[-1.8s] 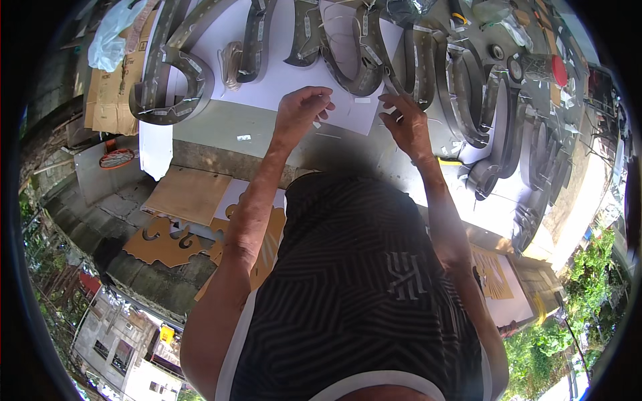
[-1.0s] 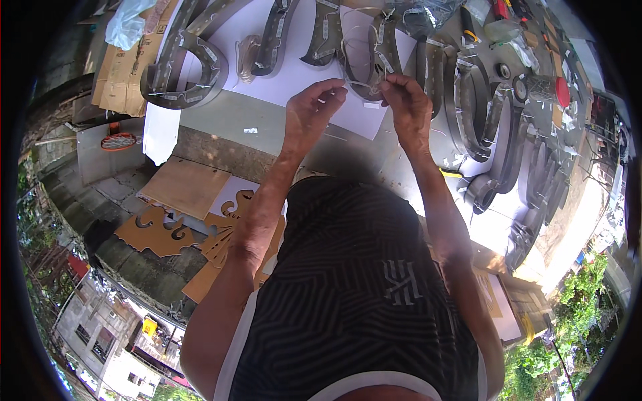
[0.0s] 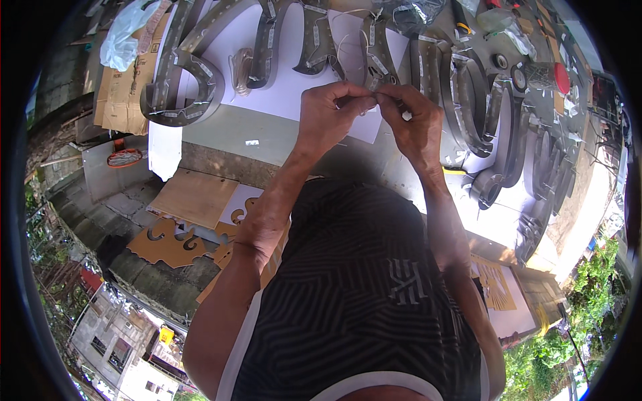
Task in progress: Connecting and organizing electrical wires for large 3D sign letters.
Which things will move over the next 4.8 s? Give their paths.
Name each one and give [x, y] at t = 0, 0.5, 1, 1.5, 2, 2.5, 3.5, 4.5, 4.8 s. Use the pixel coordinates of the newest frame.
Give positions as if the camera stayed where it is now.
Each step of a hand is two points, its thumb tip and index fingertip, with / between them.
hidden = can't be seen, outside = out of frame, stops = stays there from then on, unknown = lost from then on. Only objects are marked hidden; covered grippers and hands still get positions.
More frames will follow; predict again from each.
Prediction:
yellow-handled wire stripper: [451, 172] [451, 172] [451, 172] [451, 172] [451, 172] [451, 172] [451, 172] [451, 172] [434, 176]
thin pale two-strand wire: [374, 94] [376, 96] [374, 106] [383, 107] [385, 98] [374, 92] [397, 114] [393, 136] [392, 125]
left hand: [371, 104]/[370, 95] [377, 103]/[372, 96] [370, 113]/[369, 103] [379, 113]/[378, 109] [379, 100]/[378, 94] [360, 78]/[364, 78] [391, 121]/[388, 92] [398, 137]/[395, 137] [392, 125]/[391, 124]
right hand: [383, 99]/[382, 91] [385, 100]/[383, 93] [381, 109]/[378, 104] [387, 110]/[382, 109] [391, 100]/[386, 100] [389, 103]/[384, 101] [416, 119]/[408, 120] [413, 162]/[422, 154] [431, 195]/[451, 165]

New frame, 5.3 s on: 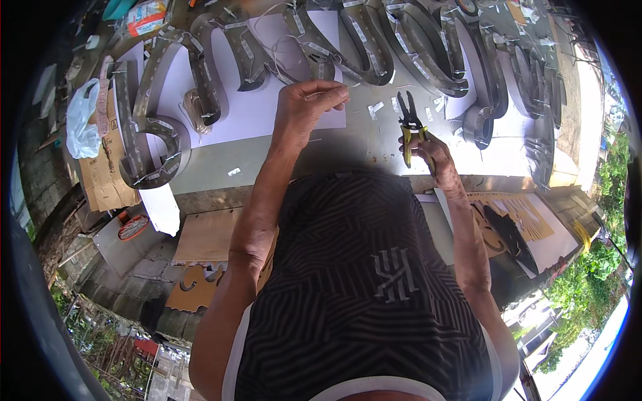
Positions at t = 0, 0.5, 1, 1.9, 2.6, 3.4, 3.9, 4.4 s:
yellow-handled wire stripper: [411, 125] [388, 115] [378, 116] [373, 117] [391, 130] [420, 150] [389, 137] [389, 122]
thin pale two-strand wire: [345, 88] [362, 78] [357, 81] hidden [370, 97] [356, 118] [360, 136] [365, 136]
left hand: [345, 92]/[346, 88] [361, 84]/[359, 76] [356, 87]/[354, 78] unknown
right hand: [428, 142]/[411, 144] [408, 132]/[380, 134] [395, 131]/[372, 130] [381, 139]/[376, 135] [387, 156]/[396, 143] [420, 163]/[401, 164] [360, 150]/[374, 133] [371, 140]/[375, 140]

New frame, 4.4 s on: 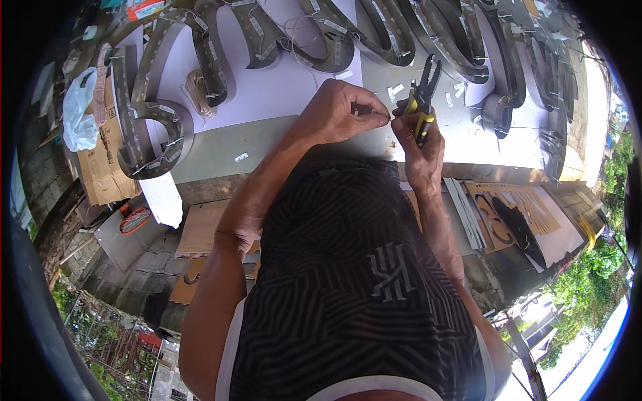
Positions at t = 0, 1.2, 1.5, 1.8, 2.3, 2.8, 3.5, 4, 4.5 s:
yellow-handled wire stripper: [421, 102] [412, 104] [406, 98] [404, 103] [384, 120] [381, 119] [378, 118] [384, 118] [380, 122]
thin pale two-strand wire: [389, 117] [370, 123] [374, 123] [370, 106] [362, 86] [362, 87] [360, 87] [365, 88] [368, 93]
left hand: [384, 122]/[385, 117] [368, 123]/[370, 127] [370, 127]/[371, 126] [367, 110]/[367, 106] [363, 89]/[361, 86] [363, 90]/[362, 88] [361, 91]/[359, 89] [363, 91]/[361, 91] [370, 92]/[372, 94]
right hand: [396, 122]/[400, 122] [385, 124]/[391, 106] [382, 122]/[386, 113] [395, 123]/[387, 122] [383, 142]/[379, 140] [380, 142]/[379, 141] [377, 141]/[385, 141] [381, 136]/[390, 135] [376, 141]/[372, 154]

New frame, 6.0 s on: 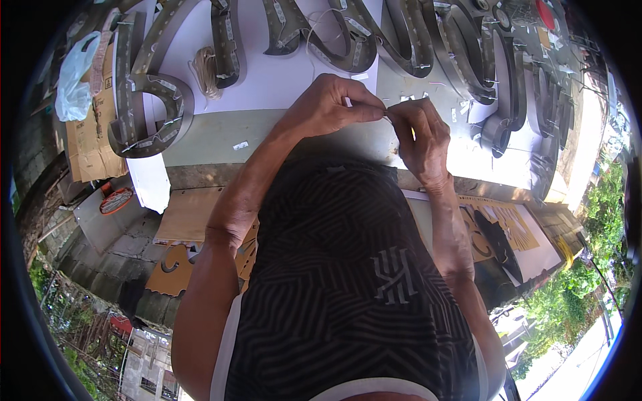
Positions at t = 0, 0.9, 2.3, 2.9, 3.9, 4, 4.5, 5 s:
left hand: [381, 116]/[384, 113] [371, 120]/[372, 109] [377, 113]/[375, 106] [375, 114]/[373, 109] [376, 115]/[381, 111] [376, 115]/[379, 109] [374, 122]/[377, 113] [373, 117]/[371, 109]
right hand: [392, 117]/[396, 110] [387, 127]/[394, 113] [395, 123]/[392, 129] [388, 120]/[394, 107] [394, 121]/[390, 128] [394, 127]/[392, 129] [387, 128]/[392, 121] [385, 126]/[391, 114]

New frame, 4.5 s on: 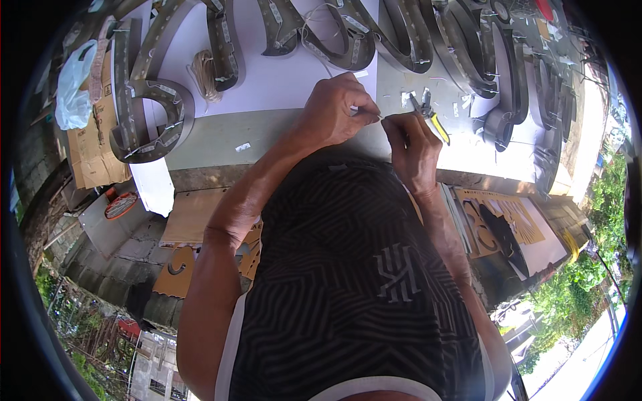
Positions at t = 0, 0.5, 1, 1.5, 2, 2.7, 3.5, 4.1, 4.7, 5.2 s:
thin pale two-strand wire: [379, 117] [378, 110] [341, 118] [310, 94] [311, 93] [276, 83] stops
thin pale two-strand wire: [322, 7] [322, 7] [322, 7] [322, 7] outside [392, 74] [389, 76] [398, 109] [394, 79] [388, 88]
left hand: [375, 119]/[378, 110] [373, 115]/[372, 106] [361, 131]/[361, 123] [326, 135]/[325, 129] [324, 132]/[323, 128] [376, 78]/[360, 34] [401, 99]/[393, 92] [397, 99]/[391, 85] [393, 98]/[391, 89] [377, 99]/[376, 94]
right hand: [389, 125]/[393, 118] [387, 123]/[392, 111] [377, 136]/[376, 136] [369, 6]/outside outside [375, 44]/[369, 37] [373, 87]/[379, 77] [381, 92]/[376, 77] [381, 86]/[374, 73] [410, 65]/[401, 60]

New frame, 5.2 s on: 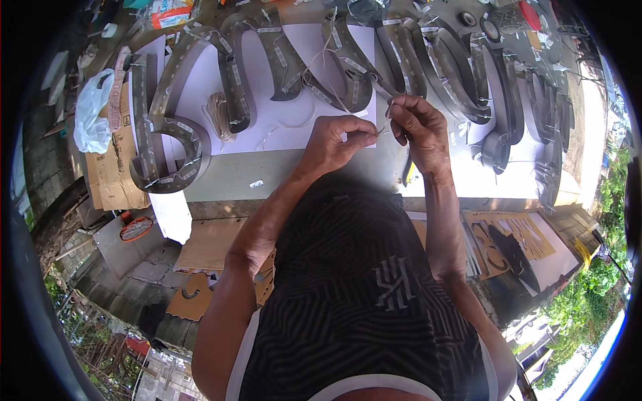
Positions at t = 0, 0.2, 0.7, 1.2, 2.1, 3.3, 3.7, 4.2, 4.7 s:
thin pale two-strand wire: [382, 129] [384, 128] [390, 118] [388, 121] [380, 125] [374, 122] [369, 125] [392, 128] [382, 133]
left hand: [374, 139]/[373, 134] [375, 143]/[374, 138] [387, 127]/[387, 114] [385, 131]/[384, 117] [376, 133]/[374, 124] [371, 115]/[370, 112] [354, 99]/[352, 98] [381, 133]/[386, 104] [381, 136]/[380, 137]
right hand: [400, 106]/[393, 101] [398, 114]/[396, 110] [398, 121]/[396, 117] [397, 126]/[396, 121] [387, 130]/[387, 125] [385, 125]/[382, 126] [389, 144]/[385, 143] [408, 132]/[404, 133] [404, 165]/[435, 153]

